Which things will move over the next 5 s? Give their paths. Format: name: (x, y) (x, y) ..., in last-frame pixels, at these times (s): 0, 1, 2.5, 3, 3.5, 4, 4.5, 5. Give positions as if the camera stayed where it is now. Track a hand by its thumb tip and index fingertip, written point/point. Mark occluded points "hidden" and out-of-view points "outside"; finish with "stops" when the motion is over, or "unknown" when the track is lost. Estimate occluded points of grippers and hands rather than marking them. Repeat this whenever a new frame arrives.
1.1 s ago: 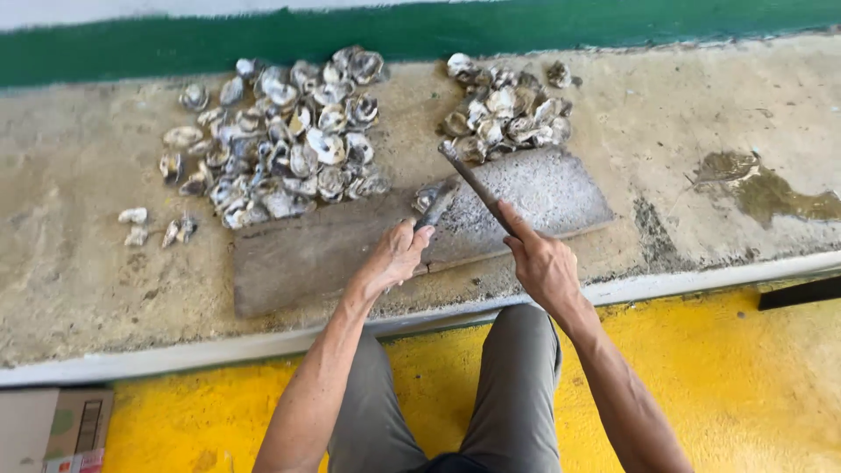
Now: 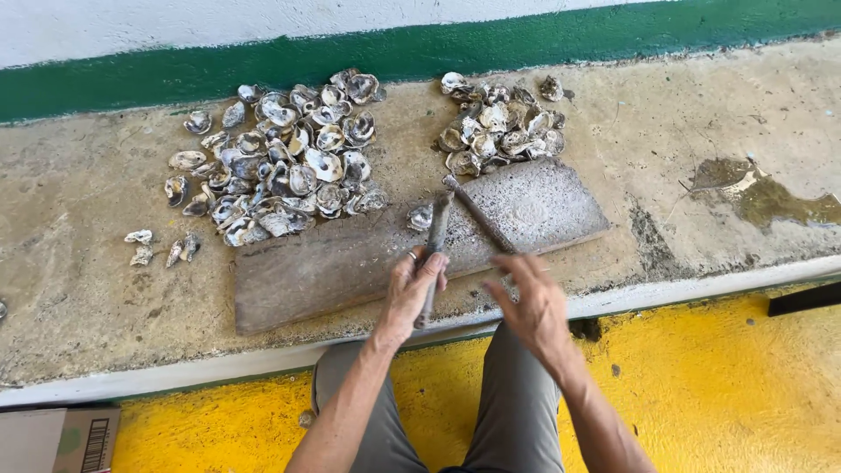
gray-handled awl: (434, 252) (489, 350) (452, 384) (458, 393) (463, 394) (511, 333) (467, 246) (455, 219)
gray oyster shell: (420, 217) (469, 133) (462, 128) stops
left hand: (439, 262)/(445, 265) (490, 167)/(458, 131) unknown
right hand: (485, 282)/(497, 255) (484, 383)/(500, 378) (461, 426)/(476, 412) (465, 444)/(480, 426) (471, 434)/(486, 419) (503, 376)/(519, 365) (475, 279)/(479, 265) (466, 245)/(468, 231)

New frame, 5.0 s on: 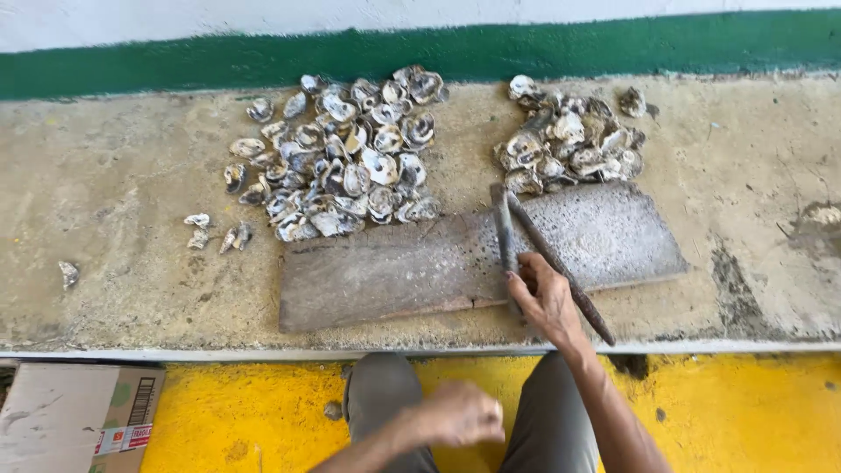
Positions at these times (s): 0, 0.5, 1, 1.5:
left hand: (497, 431)/(483, 425) (393, 155)/(397, 155) (413, 180)/(411, 157) (426, 154)/(426, 163)

